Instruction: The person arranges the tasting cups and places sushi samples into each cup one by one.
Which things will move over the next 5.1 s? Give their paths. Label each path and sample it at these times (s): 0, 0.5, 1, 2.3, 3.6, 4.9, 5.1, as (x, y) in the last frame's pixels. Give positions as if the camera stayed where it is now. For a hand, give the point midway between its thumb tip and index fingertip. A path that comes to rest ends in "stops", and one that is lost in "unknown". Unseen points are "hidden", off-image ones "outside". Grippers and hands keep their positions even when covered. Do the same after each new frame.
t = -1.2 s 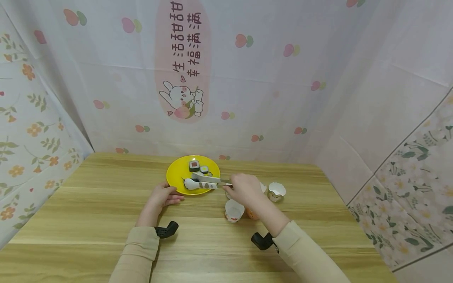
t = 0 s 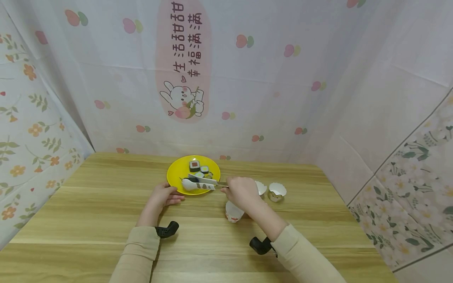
white-tipped metal tongs: (210, 184) (215, 183) (220, 182) (248, 184) (261, 188) stops
dark eggplant-shaped food piece: (190, 182) (195, 179) (200, 177) (225, 175) (239, 179) (238, 184) (237, 184)
right hand: (228, 192) (234, 191) (241, 192) (271, 198) (285, 202) (281, 203) (280, 204)

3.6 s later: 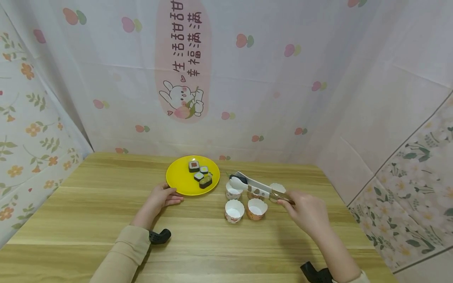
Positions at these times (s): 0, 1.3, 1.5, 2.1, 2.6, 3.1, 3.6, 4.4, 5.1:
white-tipped metal tongs: (261, 189) (259, 190) (259, 190) (259, 189) (259, 189) (254, 187) (247, 186) (240, 183) (237, 179)
dark eggplant-shaped food piece: (239, 180) (237, 184) (237, 185) (236, 190) stops
right hand: (285, 203) (281, 204) (280, 205) (280, 205) (280, 203) (274, 200) (267, 196) (260, 191) (255, 181)

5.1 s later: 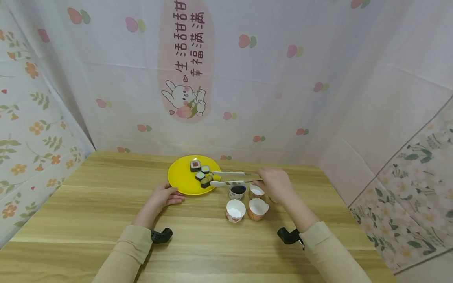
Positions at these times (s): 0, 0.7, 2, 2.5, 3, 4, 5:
white-tipped metal tongs: (239, 178) (236, 174) (228, 172) (227, 175) (227, 176) (234, 174) (244, 176)
right hand: (256, 181) (254, 173) (245, 172) (243, 179) (244, 180) (250, 177) (262, 179)

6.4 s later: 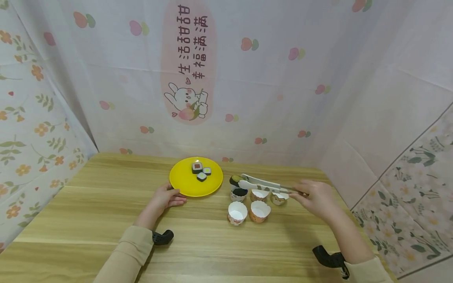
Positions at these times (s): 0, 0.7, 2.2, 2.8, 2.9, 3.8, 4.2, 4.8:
white-tipped metal tongs: (273, 187) (285, 191) (291, 192) (291, 191) (292, 191) (286, 184) (282, 182) (272, 177)
oval sushi with yellow-green topping: (236, 181) (251, 183) (258, 187) (258, 192) stops
right hand: (294, 194) (307, 199) (312, 199) (313, 198) (313, 198) (308, 193) (303, 189) (292, 185)

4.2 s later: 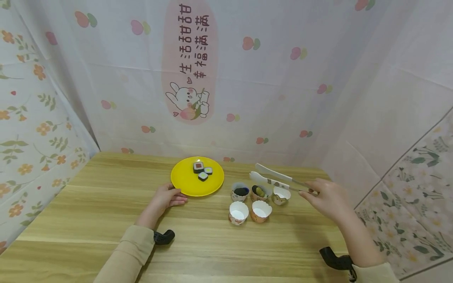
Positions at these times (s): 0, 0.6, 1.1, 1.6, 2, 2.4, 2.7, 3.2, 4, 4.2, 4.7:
white-tipped metal tongs: (284, 182) (273, 177) (264, 174) (253, 177) (247, 176) (238, 176) (232, 178) (228, 178) (224, 178) stops
right hand: (305, 190) (293, 185) (283, 183) (270, 186) (263, 184) (254, 183) (248, 183) (243, 186) (238, 183) (237, 182) (236, 187)

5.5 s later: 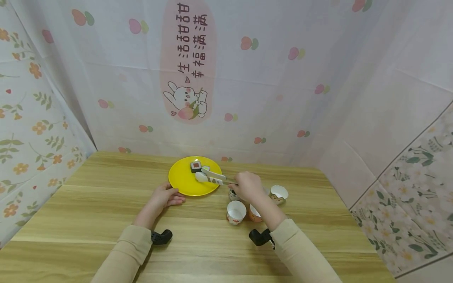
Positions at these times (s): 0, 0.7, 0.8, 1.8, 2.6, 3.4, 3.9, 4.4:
white-tipped metal tongs: (221, 179) (222, 181) (222, 181) (230, 178) (241, 180) (257, 184) (268, 185) (278, 186)
small maki roll with pale center: (200, 176) (201, 177) (201, 177) (205, 172) (214, 171) (228, 171) (239, 170) (247, 172)
right hand: (236, 189) (236, 190) (236, 190) (244, 187) (258, 193) (273, 195) (286, 195) (296, 198)

